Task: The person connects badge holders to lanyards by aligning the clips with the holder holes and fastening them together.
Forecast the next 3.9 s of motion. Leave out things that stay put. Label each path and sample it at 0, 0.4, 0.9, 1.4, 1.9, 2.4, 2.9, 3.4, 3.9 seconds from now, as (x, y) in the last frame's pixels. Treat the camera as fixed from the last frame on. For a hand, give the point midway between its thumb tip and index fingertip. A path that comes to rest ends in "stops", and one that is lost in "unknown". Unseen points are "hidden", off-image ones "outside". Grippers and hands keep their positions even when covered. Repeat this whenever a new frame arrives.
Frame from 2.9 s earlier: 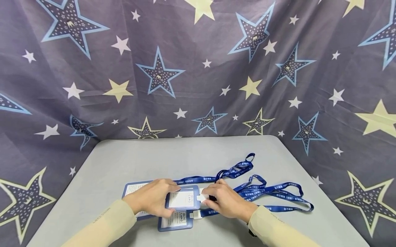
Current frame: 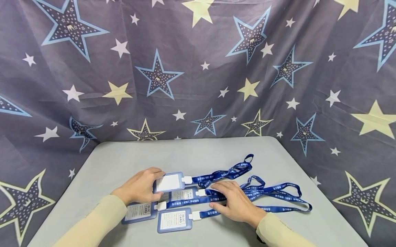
blue badge holder with lanyard: (169, 182) (169, 176) (170, 174) (171, 172) (172, 171) (174, 172) stops
left hand: (160, 182) (159, 176) (160, 175) (162, 173) (164, 171) stops

